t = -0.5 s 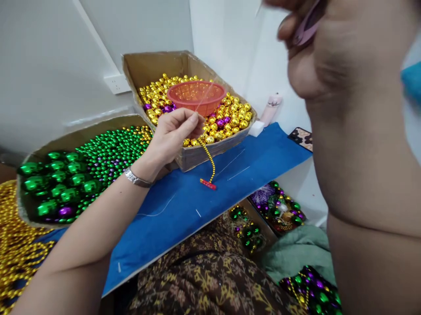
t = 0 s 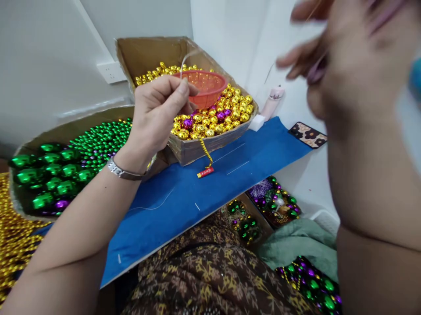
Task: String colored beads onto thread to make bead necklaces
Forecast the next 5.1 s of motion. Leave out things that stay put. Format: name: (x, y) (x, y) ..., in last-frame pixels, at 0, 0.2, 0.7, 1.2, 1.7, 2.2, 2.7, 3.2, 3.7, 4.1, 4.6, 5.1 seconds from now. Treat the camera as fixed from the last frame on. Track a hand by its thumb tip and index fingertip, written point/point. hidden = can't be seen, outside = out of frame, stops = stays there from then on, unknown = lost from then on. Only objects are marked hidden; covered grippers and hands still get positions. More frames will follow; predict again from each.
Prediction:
pink thread snips: (342, 48) (254, 131) (199, 183) (250, 166) (255, 167) (268, 197) (265, 209) (264, 207) (232, 187) stops
short gold bead strand with thread: (207, 154) (194, 158) (194, 153) (192, 157) (200, 168) (201, 170) (205, 170) (205, 169) (221, 167) (187, 173) stops
small red packet: (205, 172) (205, 172) (232, 167) (249, 164) (253, 165) (257, 167) stops
left hand: (194, 83)/(196, 94) (178, 87)/(182, 99) (185, 72)/(187, 85) (167, 47)/(171, 51) (205, 158)/(206, 161) (242, 194)/(238, 197) (258, 201)/(251, 205) (260, 201)/(253, 205) (203, 170)/(203, 171) (163, 177)/(168, 179) (161, 194)/(162, 187) (169, 193)/(170, 194)
right hand: outside (236, 151)/(232, 151) (201, 176)/(195, 175) (254, 166)/(247, 160) (248, 166)/(241, 158) (258, 196)/(256, 199) (268, 211)/(264, 206) (267, 208)/(262, 205) (234, 189)/(231, 182) (190, 182)/(184, 179) (164, 182)/(164, 185) (168, 188)/(167, 188)

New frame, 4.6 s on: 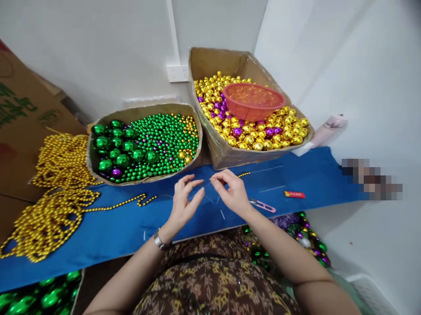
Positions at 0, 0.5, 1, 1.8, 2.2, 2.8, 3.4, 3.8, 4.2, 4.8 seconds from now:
short gold bead strand with thread: (242, 175) (235, 176) (230, 176) (228, 176) stops
long beading needle: (272, 189) (272, 189) (255, 192) (217, 198) (214, 198) (214, 199) (214, 199) (214, 200) (214, 202) (208, 206)
left hand: (205, 190)/(205, 184) (213, 192)/(210, 193) (210, 191)/(209, 192) (206, 195)/(207, 195) (205, 197)/(206, 195) (204, 198)/(206, 195) (204, 199)/(206, 195) (204, 199)/(206, 196) (205, 198)/(206, 196) (205, 189)/(201, 193)
right hand: (213, 181)/(211, 183) (211, 187)/(209, 187) (274, 191)/(269, 191) (223, 201)/(217, 200) (220, 202)/(214, 201) (219, 203)/(213, 201) (219, 203)/(214, 201) (219, 204)/(213, 202) (217, 204)/(211, 203) (212, 210)/(207, 206)

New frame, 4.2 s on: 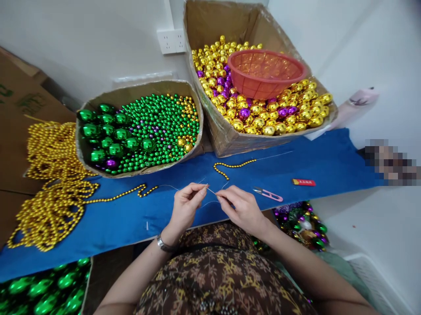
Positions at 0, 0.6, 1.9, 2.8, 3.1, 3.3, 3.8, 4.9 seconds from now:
short gold bead strand with thread: (230, 166) (229, 167) (230, 168) (294, 181) (265, 186) (252, 186) (267, 178) (253, 163)
long beading needle: (216, 193) (210, 198) (244, 142) (230, 33) outside outside hidden (268, 181)
left hand: (207, 190)/(207, 188) (206, 181)/(201, 185) (212, 187)/(211, 191) (252, 121)/(247, 130) (222, 160)/(221, 165) (215, 176)/(214, 178) (242, 156)/(241, 161) (216, 193)/(214, 195)
right hand: (220, 197)/(213, 195) (215, 203)/(209, 198) (241, 132)/(234, 140) unknown

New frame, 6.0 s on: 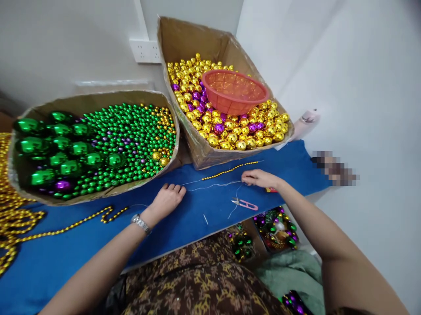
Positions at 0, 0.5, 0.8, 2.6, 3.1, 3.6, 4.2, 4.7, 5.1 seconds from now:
long beading needle: (229, 183) (226, 173) (233, 172) (228, 174) (186, 191) (187, 178) (180, 179) (167, 189) (174, 187)
small green bead: hidden hidden hidden hidden hidden hidden hidden (142, 175) (161, 177)
left hand: (179, 193)/(182, 193) (179, 192)/(181, 192) (178, 193)/(179, 193) (183, 210)/(188, 206) (127, 162)/(130, 165) (138, 160)/(138, 159) (140, 158)/(143, 153) (138, 172)/(144, 170) (149, 176)/(151, 162)
right hand: (242, 180)/(244, 184) (236, 170)/(236, 173) (243, 169)/(244, 172) (232, 192)/(229, 193) (201, 194)/(198, 194) (200, 188)/(197, 189) (193, 194)/(189, 195) (185, 199)/(180, 199) (188, 196)/(183, 195)

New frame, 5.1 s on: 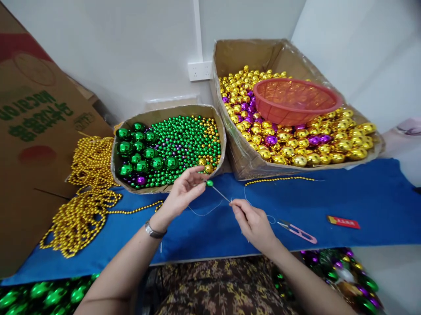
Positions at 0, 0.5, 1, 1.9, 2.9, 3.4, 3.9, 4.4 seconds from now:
long beading needle: (221, 194) (228, 184) (216, 189) (216, 200) (215, 202) (213, 205) (211, 194) (214, 195)
small green bead: (210, 183) (238, 195) (229, 199) (224, 204) (221, 206) (219, 208) (228, 207) (231, 209)
large gold bead: (209, 169) (207, 164) (194, 175) (200, 190) (200, 198) (200, 200) (218, 202) (221, 204)
left hand: (203, 180)/(203, 168) (211, 166)/(213, 162) (193, 171)/(197, 164) (204, 191)/(203, 182) (207, 200)/(205, 188) (207, 204)/(204, 191) unknown
right hand: (235, 206)/(229, 204) (245, 202)/(240, 201) (236, 206)/(230, 203) (229, 208)/(225, 208) (227, 209)/(222, 210) (224, 211)/(219, 211) (232, 211)/(228, 212) (234, 212)/(231, 217)

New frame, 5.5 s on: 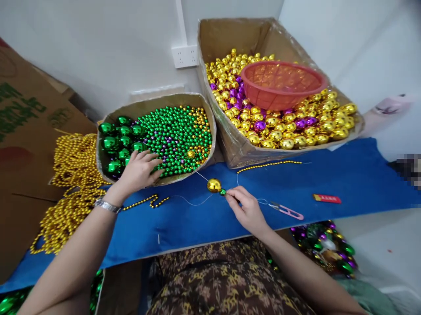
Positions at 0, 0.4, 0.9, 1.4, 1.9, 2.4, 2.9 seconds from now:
long beading needle: (207, 179) (211, 177) (202, 181) (199, 185) (213, 199) (207, 196) (204, 186)
small green bead: (223, 192) (226, 191) (219, 194) (216, 196) (217, 201) hidden hidden
large gold bead: (214, 186) (218, 184) (210, 188) (206, 190) (209, 198) (210, 203) hidden
small purple bead: hidden hidden (184, 167) (182, 176) (202, 196) hidden hidden
left hand: (164, 168)/(165, 162) (187, 161)/(188, 162) (182, 165)/(186, 162) (182, 173)/(186, 170) (200, 194)/(201, 192) (204, 197)/(207, 195) (215, 209)/(212, 193)
right hand: (229, 195)/(225, 196) (230, 195)/(227, 197) (225, 199)/(221, 198) (223, 200)/(219, 200) (221, 202)/(219, 201) (213, 202)/(207, 196) (211, 198)/(206, 194)

